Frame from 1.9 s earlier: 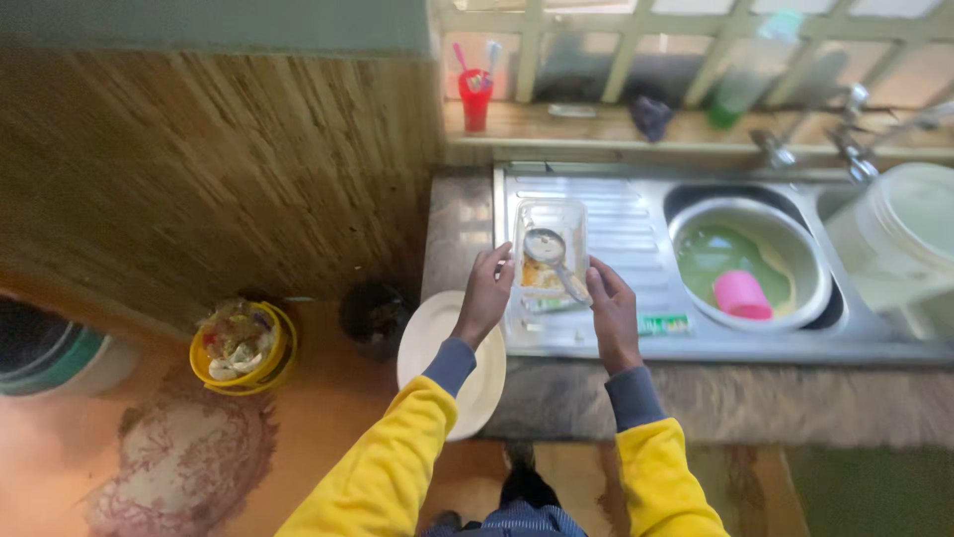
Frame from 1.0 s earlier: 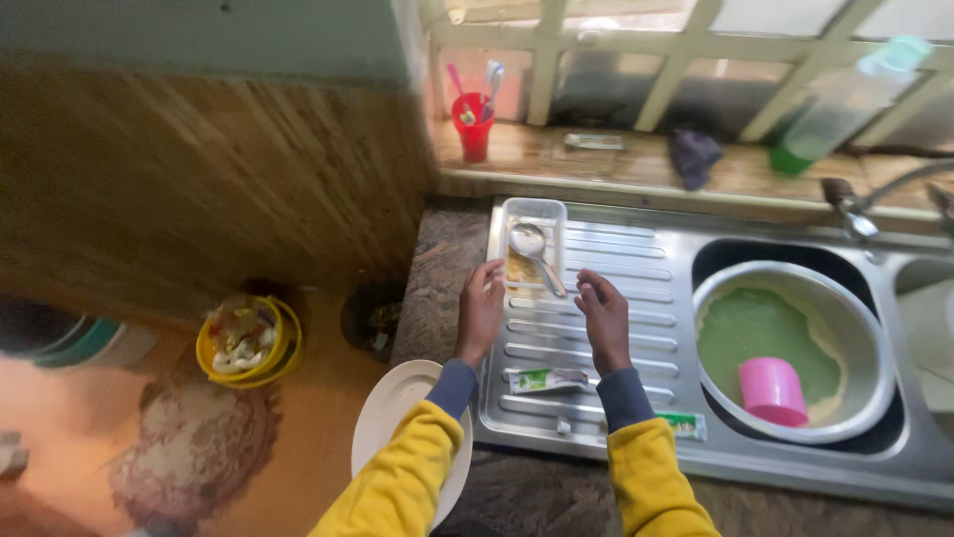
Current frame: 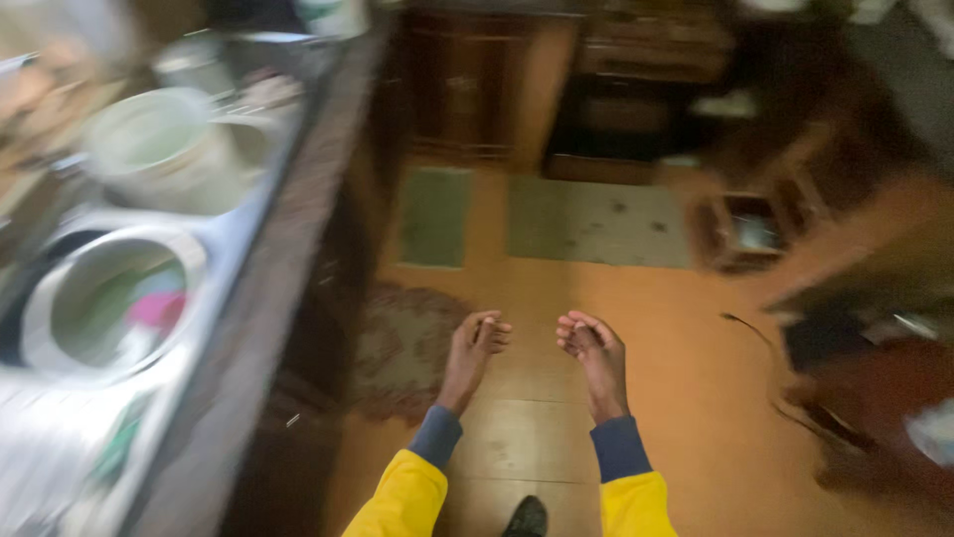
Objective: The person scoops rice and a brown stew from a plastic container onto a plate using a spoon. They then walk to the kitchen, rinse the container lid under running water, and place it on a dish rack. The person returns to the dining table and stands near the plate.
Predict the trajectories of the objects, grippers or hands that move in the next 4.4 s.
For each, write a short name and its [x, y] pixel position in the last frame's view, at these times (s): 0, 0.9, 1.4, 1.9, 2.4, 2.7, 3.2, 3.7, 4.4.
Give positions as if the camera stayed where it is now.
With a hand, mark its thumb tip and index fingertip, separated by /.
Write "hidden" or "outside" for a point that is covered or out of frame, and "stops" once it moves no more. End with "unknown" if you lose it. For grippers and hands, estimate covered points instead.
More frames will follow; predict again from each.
grey-blue rectangular container lid: hidden outside outside outside outside outside [924, 101] [704, 88] [453, 164]
left hand: [489, 317]/[500, 314] [737, 219]/[740, 228] [819, 177]/[819, 197] [909, 144]/[909, 164] outside/[953, 149] outside [887, 94]/[881, 96] [665, 96]/[657, 97] [427, 198]/[412, 200]
right hand: [580, 323]/[571, 315] [815, 269]/[805, 267] [883, 241]/[874, 240] [948, 198]/[942, 196] outside [951, 210]/[939, 214] [953, 119]/[943, 123] [726, 72]/[707, 80] [443, 137]/[427, 148]

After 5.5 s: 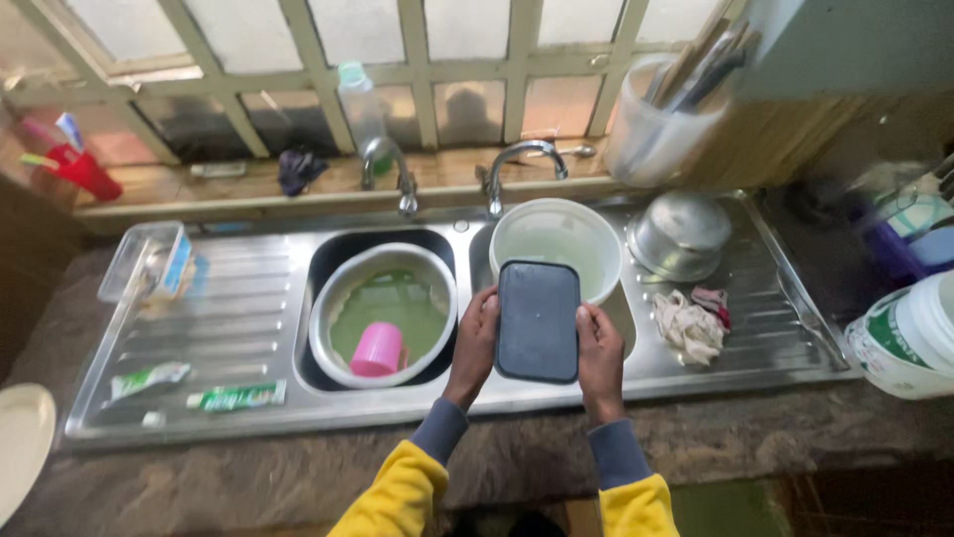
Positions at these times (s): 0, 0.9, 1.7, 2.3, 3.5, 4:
grey-blue rectangular container lid: [538, 321] [551, 243] [550, 226] [552, 214] [554, 219] [564, 214]
chrome tap handle: [493, 204] [493, 204] [484, 230] [489, 220] stops
left hand: [491, 301]/[502, 291] [501, 238]/[509, 235] [469, 232]/[491, 248] [528, 223]/[536, 224] [528, 223]/[536, 224] [513, 214]/[530, 218]
right hand: [583, 310]/[576, 301] [584, 240]/[575, 237] [583, 227]/[571, 224] [580, 221]/[577, 215] [549, 217]/[564, 184] [536, 258]/[533, 228]

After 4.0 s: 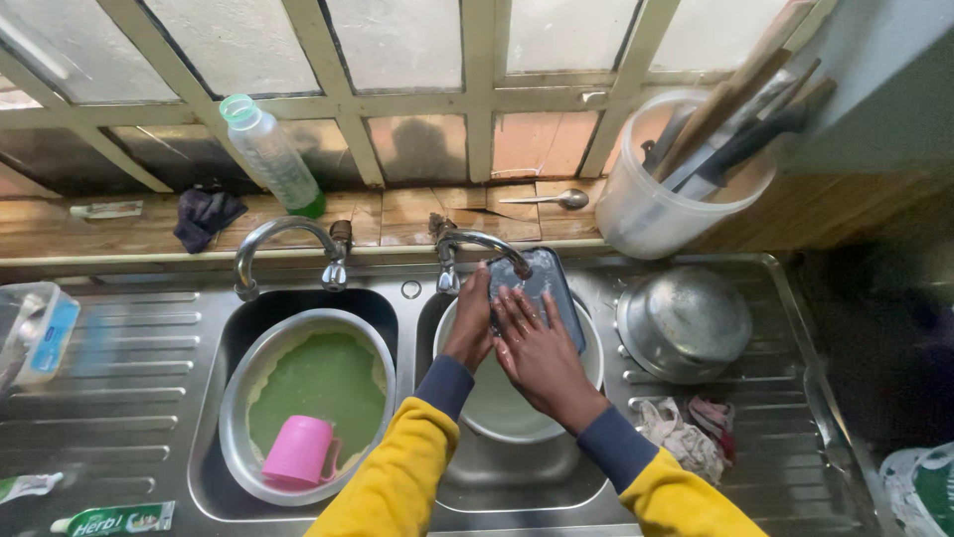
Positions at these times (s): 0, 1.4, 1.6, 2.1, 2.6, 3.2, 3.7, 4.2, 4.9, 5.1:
grey-blue rectangular container lid: [535, 297] [515, 288] [501, 291] [516, 314] [505, 308] [525, 306] [521, 298] [509, 289] [522, 276] [520, 280]
left hand: [481, 267]/[502, 272] [533, 282]/[522, 243] [541, 304]/[535, 264] [516, 273]/[502, 258] [489, 290]/[491, 276] [480, 270]/[501, 266] [492, 267]/[496, 265] [481, 250]/[489, 260] [487, 282]/[487, 293] [462, 279]/[467, 275]
right hand: [499, 343]/[499, 301] [546, 308]/[529, 293] [555, 297]/[533, 290] [532, 327]/[523, 315] [538, 298]/[539, 284] [493, 323]/[486, 290] [504, 344]/[492, 309] [551, 293]/[549, 296] [541, 302]/[541, 300] [554, 294]/[543, 305]

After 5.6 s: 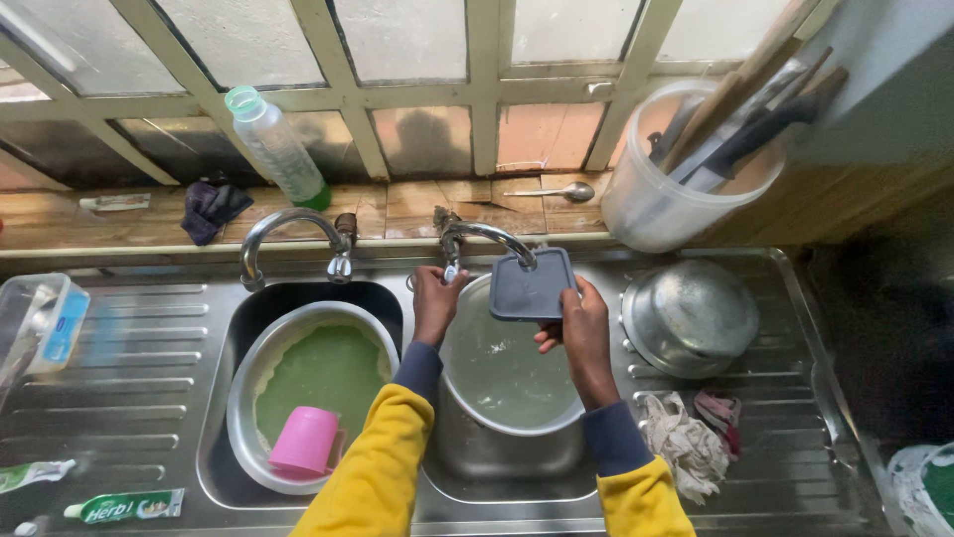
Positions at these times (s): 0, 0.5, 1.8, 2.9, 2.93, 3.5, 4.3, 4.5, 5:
grey-blue rectangular container lid: [534, 285] [546, 297] [539, 345] [536, 339] [537, 340] [562, 365] [783, 522] outside outside
left hand: [462, 274]/[439, 275] [463, 275]/[464, 289] [498, 331]/[500, 325] [498, 327]/[504, 333] [501, 329]/[506, 339] [496, 323]/[501, 327] [753, 495]/[748, 485] outside outside
right hand: [567, 293]/[553, 277] [574, 311]/[579, 300] [561, 360]/[556, 376] [555, 369]/[554, 357] [556, 367]/[555, 358] [586, 376]/[589, 381] outside outside outside

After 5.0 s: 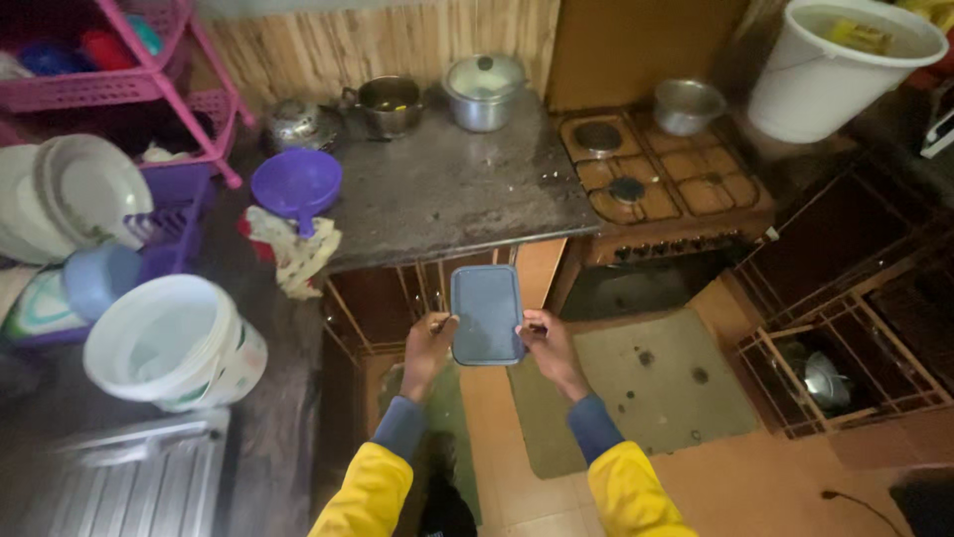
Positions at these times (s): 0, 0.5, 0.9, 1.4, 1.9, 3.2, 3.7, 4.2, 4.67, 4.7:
grey-blue rectangular container lid: [486, 315] [451, 235] [444, 251] [404, 186] [286, 163] hidden hidden hidden hidden hidden
left hand: [457, 318]/[456, 324] [427, 233]/[428, 240] [425, 255]/[419, 256] [380, 198]/[373, 193] [277, 191]/[269, 192] [363, 120]/[374, 125] [577, 167]/[582, 193] [881, 349]/[904, 392] outside outside
right hand: [515, 326]/[519, 313] [472, 231]/[481, 242] [474, 253]/[468, 245] [438, 192]/[432, 182] [333, 163]/[330, 159] [387, 116]/[380, 118] [668, 228]/[646, 236] [953, 531]/[947, 516] outside outside

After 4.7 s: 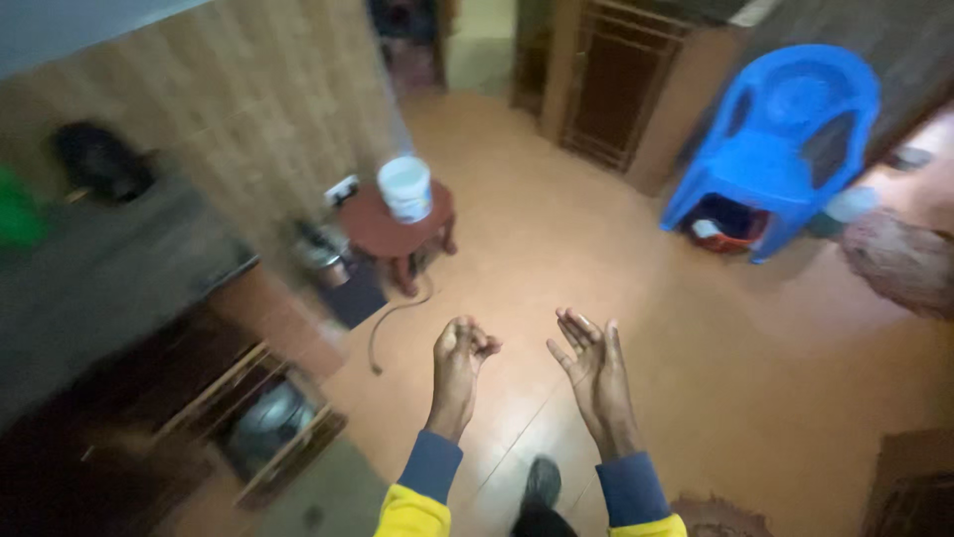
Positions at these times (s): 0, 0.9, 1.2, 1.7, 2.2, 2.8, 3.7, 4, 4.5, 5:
left hand: [463, 321]/[479, 325] [515, 86]/[534, 95] [509, 36]/[514, 41] outside outside outside outside outside outside outside
right hand: [615, 324]/[569, 314] [619, 78]/[596, 85] [574, 39]/[570, 37] outside outside outside outside outside outside outside

